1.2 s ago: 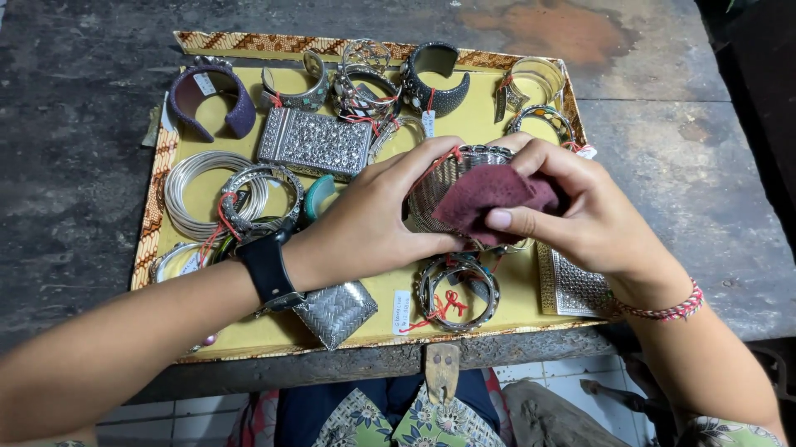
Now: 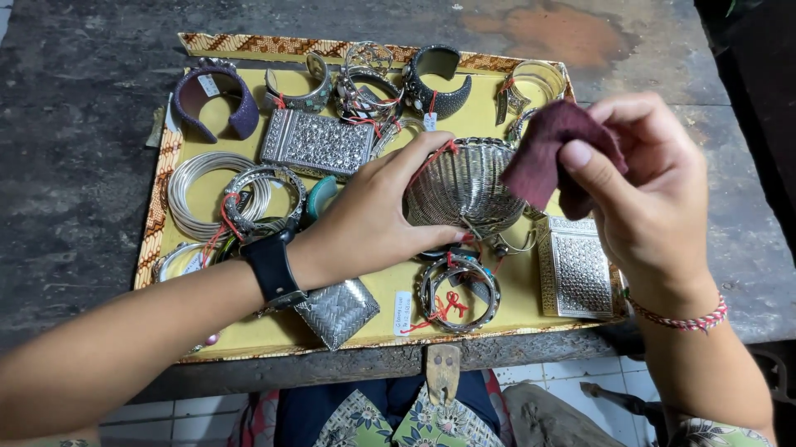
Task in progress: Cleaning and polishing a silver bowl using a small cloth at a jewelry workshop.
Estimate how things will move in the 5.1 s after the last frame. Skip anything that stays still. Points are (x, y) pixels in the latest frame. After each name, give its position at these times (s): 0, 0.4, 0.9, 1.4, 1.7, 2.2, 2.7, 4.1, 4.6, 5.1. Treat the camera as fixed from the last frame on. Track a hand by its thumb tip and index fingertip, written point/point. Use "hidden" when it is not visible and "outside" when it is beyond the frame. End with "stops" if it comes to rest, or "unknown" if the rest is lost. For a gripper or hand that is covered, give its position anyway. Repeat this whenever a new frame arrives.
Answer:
ribbed shell-shaped silver bowl: (465, 189) (471, 187) (471, 194) (472, 188) (466, 191) (476, 206) (466, 206) (465, 208) (483, 206) (477, 189)
maroon polishing cloth: (557, 151) (501, 208) (493, 214) (479, 228) (483, 227) (538, 154) (473, 168) (478, 184) (464, 212) (460, 214)
left hand: (461, 240)/(454, 145) (469, 247)/(461, 147) (463, 236)/(462, 155) (456, 231)/(461, 149) (460, 238)/(463, 160) (468, 255)/(467, 157) (473, 251)/(463, 161) (460, 243)/(444, 200) (449, 228)/(480, 163) (455, 231)/(477, 131)
right hand: (568, 151)/(589, 130) (496, 202)/(496, 132) (493, 216)/(492, 154) (498, 192)/(492, 131) (503, 175)/(510, 174) (601, 97)/(601, 113) (509, 217)/(511, 210) (475, 234)/(474, 190) (459, 241)/(478, 199) (479, 215)/(485, 139)

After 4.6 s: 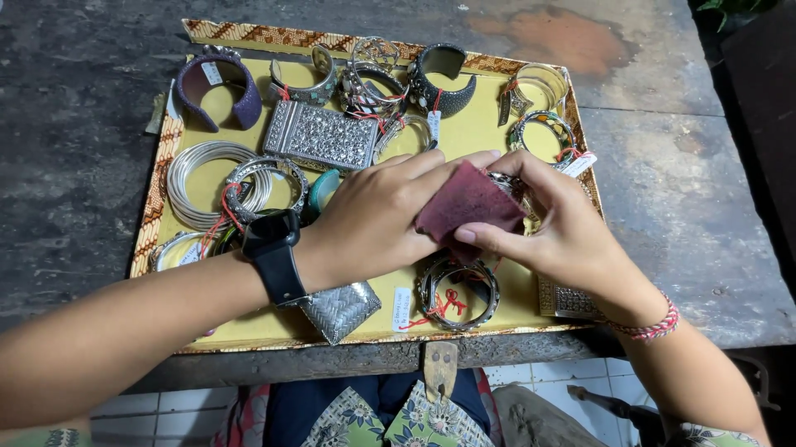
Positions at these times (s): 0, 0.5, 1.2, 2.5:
ribbed shell-shaped silver bowl: (488, 204) (483, 186) (477, 193) (476, 150)
maroon polishing cloth: (468, 209) (465, 211) (531, 159) (477, 204)
left hand: (452, 224)/(486, 161) (459, 228)/(486, 128) (473, 245)/(475, 134) (454, 178)/(453, 111)
right hand: (462, 237)/(483, 196) (484, 212)/(493, 137) (558, 129)/(543, 139) (475, 199)/(511, 95)

